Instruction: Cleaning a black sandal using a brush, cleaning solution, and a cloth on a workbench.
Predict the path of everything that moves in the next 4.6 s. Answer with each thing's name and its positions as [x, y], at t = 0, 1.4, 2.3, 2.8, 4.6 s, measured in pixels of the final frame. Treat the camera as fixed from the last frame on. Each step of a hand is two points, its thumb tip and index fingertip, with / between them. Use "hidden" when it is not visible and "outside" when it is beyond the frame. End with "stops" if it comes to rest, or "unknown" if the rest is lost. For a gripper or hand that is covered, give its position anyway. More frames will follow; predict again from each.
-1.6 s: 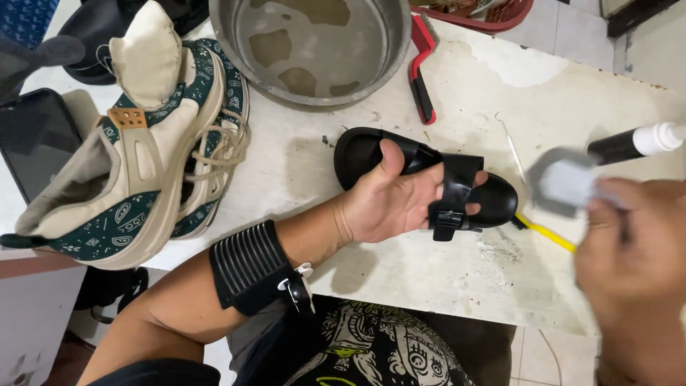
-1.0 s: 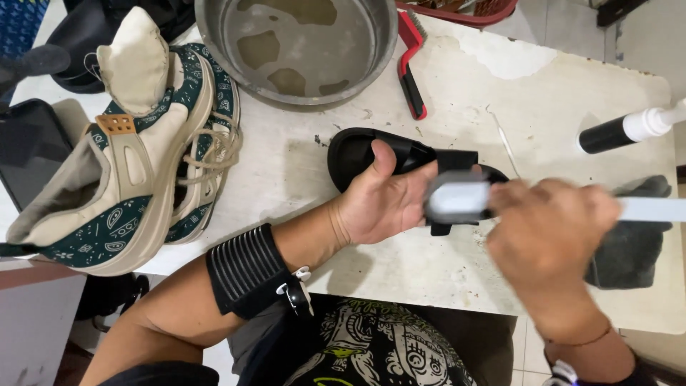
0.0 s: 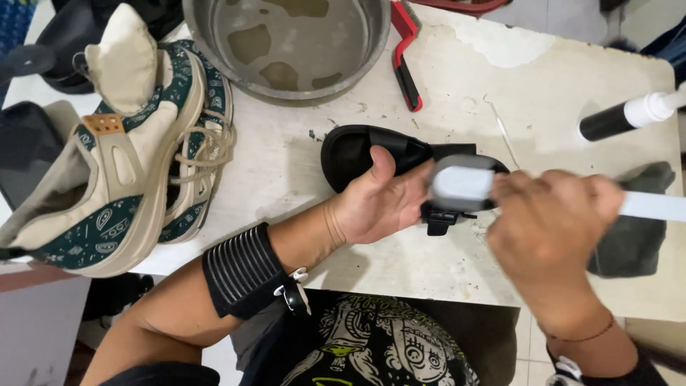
black two-strap sandal: [416, 161] [431, 172] [444, 177] [449, 182] [463, 177]
grey long-handled brush: [557, 195] [623, 185] [606, 180] [598, 194] [566, 137]
dark grey cloth: [630, 227] [630, 227] [630, 227] [630, 227] [636, 195]
left hand: [376, 148]/[474, 167] [413, 172]/[476, 191] [454, 229]/[476, 204] [453, 231]/[476, 210] [418, 179]/[482, 192]
right hand: [525, 183]/[496, 187] [589, 179]/[562, 178] [538, 198]/[513, 192] [543, 206]/[525, 201] [674, 215]/outside

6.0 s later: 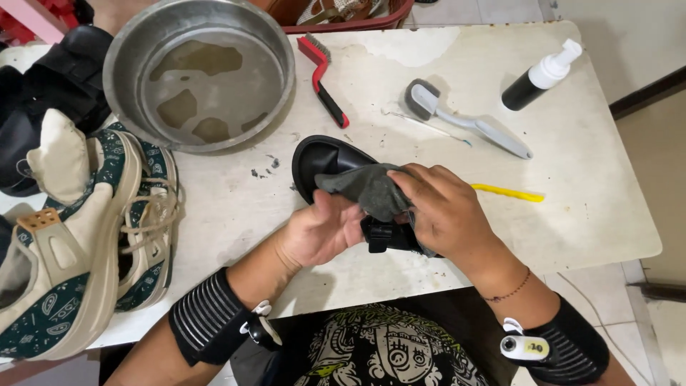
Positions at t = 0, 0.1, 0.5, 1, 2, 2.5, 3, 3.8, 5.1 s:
black two-strap sandal: [377, 220] [374, 222] [363, 210] [377, 212] [389, 221] [398, 172] [379, 165] [382, 152] [380, 170]
grey long-handled brush: [466, 120] [466, 120] [466, 120] [466, 120] [466, 120] [466, 120] [466, 120] [470, 126] [451, 135]
dark grey cloth: [377, 191] [374, 191] [384, 181] [437, 190] [570, 159] stops
left hand: [320, 172]/[388, 217] [333, 179]/[383, 207] [326, 167]/[325, 171] [352, 216]/[340, 160] [360, 216]/[353, 165] [320, 170]/[339, 155] [264, 152]/[362, 143] [258, 158]/[356, 137] [274, 178]/[378, 162]
right hand: [412, 190]/[388, 172] [415, 187]/[388, 174] [412, 179]/[402, 167] [449, 190]/[472, 163] [405, 279]/[401, 246] [404, 229]/[418, 152] [412, 177]/[402, 134] [475, 135]/[463, 129] [415, 139]/[420, 172]

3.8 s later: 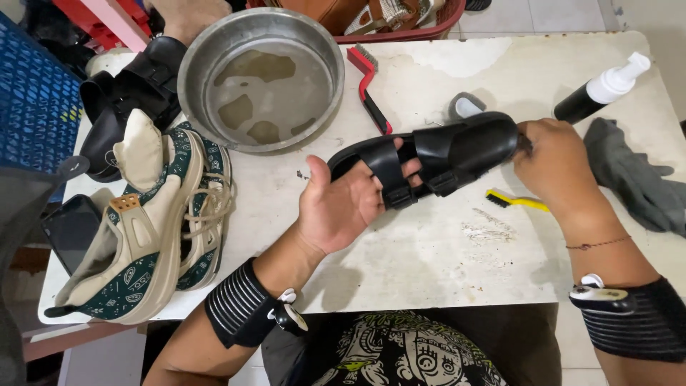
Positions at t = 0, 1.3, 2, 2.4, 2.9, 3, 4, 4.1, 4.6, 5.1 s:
black two-strap sandal: [427, 159] [424, 176] [423, 176] [423, 182] [424, 192] [424, 191] [429, 189] [427, 191] [438, 195] [442, 193]
grey long-handled brush: [519, 137] [498, 145] [485, 141] [503, 104] [514, 120] [510, 124] [521, 163] [519, 175] [587, 181] [492, 176]
left hand: [309, 159]/[401, 143] [322, 179]/[421, 169] [325, 185]/[419, 174] [325, 190]/[430, 172] [347, 225]/[437, 199] [346, 225]/[434, 192] [353, 231]/[432, 198] [361, 238]/[434, 216] [377, 237]/[437, 212] [382, 238]/[437, 210]
right hand: [523, 147]/[510, 140] [462, 147]/[465, 180] [476, 142]/[461, 171] [509, 111]/[481, 133] [510, 129]/[490, 144] [510, 131]/[488, 145] [532, 164]/[504, 178] [532, 175]/[508, 186] [617, 181]/[585, 181] [495, 178]/[467, 184]

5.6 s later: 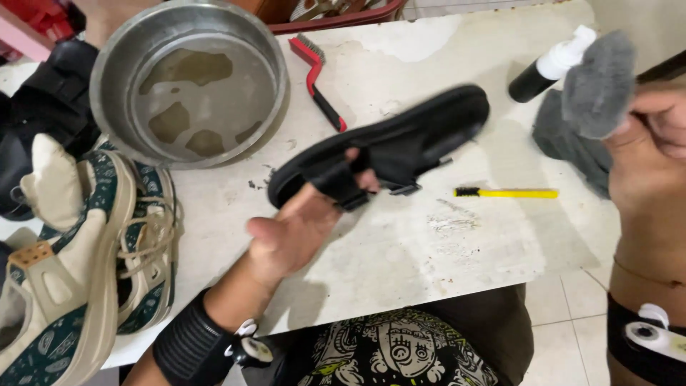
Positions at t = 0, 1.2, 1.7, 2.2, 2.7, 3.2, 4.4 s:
black two-strap sandal: [384, 148] [357, 158] [337, 125] [342, 89] [308, 87] [329, 98] [353, 125]
grey long-handled brush: [638, 102] [512, 174] stops
dark grey cloth: [570, 145] [583, 145] [260, 165] [274, 158] [316, 230] [380, 257] [325, 194]
left hand: [251, 225]/[353, 160] [283, 274]/[361, 170] [258, 236]/[344, 154] [209, 185]/[303, 121] [156, 180]/[266, 94] [165, 175]/[293, 103] [206, 200]/[331, 123]
right hand: [604, 108]/[612, 100] [610, 133]/[598, 141] [320, 178]/[310, 156] [353, 192]/[355, 185] [357, 255]/[356, 252] [420, 240]/[415, 237] [345, 212]/[328, 190]

